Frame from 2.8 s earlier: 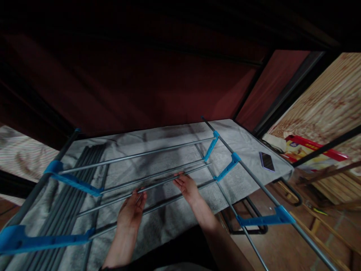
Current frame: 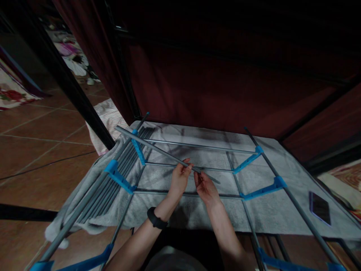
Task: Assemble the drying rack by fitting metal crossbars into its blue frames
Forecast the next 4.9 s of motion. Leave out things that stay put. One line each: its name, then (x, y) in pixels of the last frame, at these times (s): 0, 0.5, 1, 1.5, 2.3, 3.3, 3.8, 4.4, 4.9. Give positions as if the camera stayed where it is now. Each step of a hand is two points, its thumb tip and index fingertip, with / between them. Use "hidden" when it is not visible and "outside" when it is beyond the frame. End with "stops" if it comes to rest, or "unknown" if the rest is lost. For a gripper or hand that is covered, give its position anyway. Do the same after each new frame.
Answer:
gray metal crossbar: (177, 160) (181, 139) (216, 154) (213, 168) (198, 176) (192, 177) (195, 178) stops
left hand: (193, 166)/(191, 162) (193, 157)/(189, 144) (208, 166)/(212, 150) (196, 176)/(208, 172) (183, 179)/(183, 176) (177, 179)/(178, 178) (178, 180)/(177, 179) (177, 183)/(177, 181) (179, 180)/(178, 179)
right hand: (200, 171)/(201, 172) (201, 178)/(200, 175) (226, 167)/(227, 164) (227, 166)/(226, 162) (218, 173)/(220, 175) (224, 177)/(226, 180) (228, 177)/(229, 180) (232, 178)/(234, 179) (239, 176)/(239, 178)

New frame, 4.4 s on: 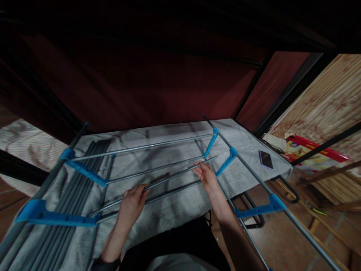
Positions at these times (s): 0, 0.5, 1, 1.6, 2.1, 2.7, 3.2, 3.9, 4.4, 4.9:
gray metal crossbar: (167, 179) (168, 177) (168, 176) (168, 176) (165, 175) (162, 176) (160, 177) (158, 177) (160, 177) (157, 177)
left hand: (148, 191)/(149, 189) (150, 187)/(150, 186) (153, 185)/(152, 183) (141, 186)/(143, 183) (137, 187)/(136, 180) (120, 184)/(115, 190) (105, 183)/(107, 184) (131, 179)/(131, 181) (144, 178)/(141, 178) (156, 177)/(153, 177)
right hand: (200, 164)/(201, 165) (205, 160)/(206, 162) (207, 157)/(207, 158) (206, 161)/(208, 163) (207, 166)/(208, 166) (206, 167)/(207, 168) (205, 169)/(206, 167) (201, 169)/(203, 168) (199, 170)/(202, 169) (194, 172)/(196, 170)

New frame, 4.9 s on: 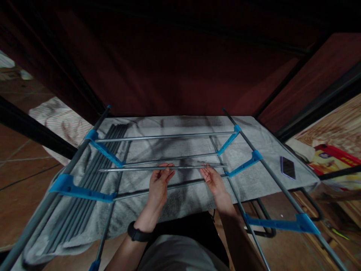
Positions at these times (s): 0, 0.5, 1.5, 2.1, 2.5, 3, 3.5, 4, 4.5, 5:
gray metal crossbar: (169, 168) (163, 164) (162, 126) (188, 153) (189, 158) (178, 166) (180, 168) (179, 163) (177, 159) (178, 158)
left hand: (169, 168)/(167, 167) (179, 164)/(177, 162) (173, 142)/(165, 124) (185, 157)/(191, 148) (180, 166)/(188, 156) (178, 170)/(184, 163) (169, 172)/(173, 170) (165, 166)/(168, 165) (159, 159)/(162, 159) (160, 161)/(163, 159)
right hand: (206, 168)/(209, 167) (204, 165)/(206, 165) (189, 170)/(189, 166) (199, 166)/(200, 162) (208, 160)/(210, 156) (210, 156)/(211, 157) (213, 160)/(214, 164) (213, 163)/(213, 161) (210, 160)/(211, 159) (212, 159)/(212, 158)

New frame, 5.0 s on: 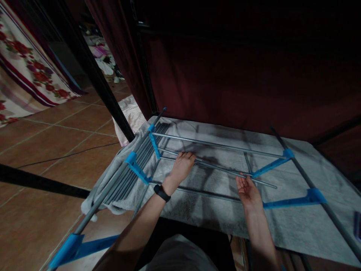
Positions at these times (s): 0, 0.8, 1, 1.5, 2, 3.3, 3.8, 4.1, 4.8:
gray metal crossbar: (209, 164) (209, 172) (211, 173) (214, 174) (211, 177) (213, 178) (212, 177) (212, 175) (206, 176)
left hand: (193, 162)/(195, 161) (184, 172)/(183, 168) (181, 172)/(180, 169) (181, 175)/(180, 173) (183, 178)/(181, 175) (182, 175)/(185, 172) unknown
right hand: (246, 177)/(247, 177) (254, 175)/(257, 178) (259, 175)/(261, 177) (268, 176)/(270, 179) (269, 177)/(270, 180) (245, 182)/(247, 184) (247, 183)/(248, 186) (246, 184)/(246, 185) (241, 184)/(241, 184)

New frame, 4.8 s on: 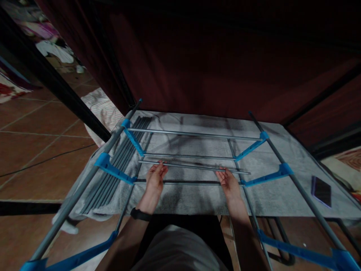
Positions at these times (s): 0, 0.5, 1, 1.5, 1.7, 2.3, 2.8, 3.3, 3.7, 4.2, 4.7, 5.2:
gray metal crossbar: (193, 167) (194, 168) (192, 168) (193, 167) (195, 167) (190, 165) (190, 166) (187, 164) (184, 162) (181, 161) (178, 159) (176, 150)
left hand: (164, 162)/(160, 167) (173, 165)/(169, 168) (177, 165)/(173, 169) (169, 163)/(165, 168) (159, 160)/(159, 164) (147, 159)/(149, 159) (169, 159)/(167, 161) (186, 163)/(181, 160) (189, 163)/(185, 161) (190, 160)/(188, 161) (193, 160)/(191, 161) (195, 153)/(191, 146)
right hand: (225, 169)/(226, 169) (225, 170)/(225, 171) (224, 171)/(225, 171) (229, 172)/(230, 171) (232, 172)/(234, 172) (233, 171)/(235, 170) (230, 170)/(232, 169) (223, 168)/(225, 167) (222, 167)/(223, 167) (220, 166)/(221, 168) (216, 166)/(218, 169) (208, 164)/(208, 165)

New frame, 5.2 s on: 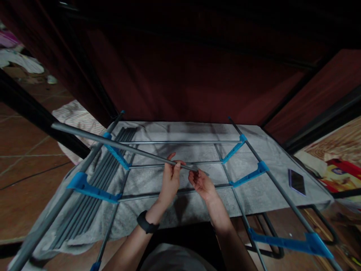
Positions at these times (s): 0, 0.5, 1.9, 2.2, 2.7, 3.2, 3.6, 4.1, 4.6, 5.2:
gray metal crossbar: (162, 160) (162, 138) (181, 174) (180, 175) (181, 178) (182, 177) (181, 176) (181, 174) (176, 171) (177, 167)
left hand: (181, 162)/(177, 155) (178, 153)/(168, 138) (180, 180)/(189, 171) (173, 181)/(179, 175) (167, 182)/(173, 178) (167, 182)/(173, 177) (166, 182)/(173, 177) (161, 182)/(169, 175) (159, 178)/(163, 175) (163, 172)/(164, 170)
right hand: (196, 171)/(196, 171) (197, 176)/(197, 173) (210, 171)/(212, 170) (207, 174)/(208, 173) (208, 175)/(209, 173) (210, 174)/(211, 173) (211, 172)/(212, 171) (211, 169)/(213, 170) (212, 163)/(214, 164) (213, 158)/(215, 157)

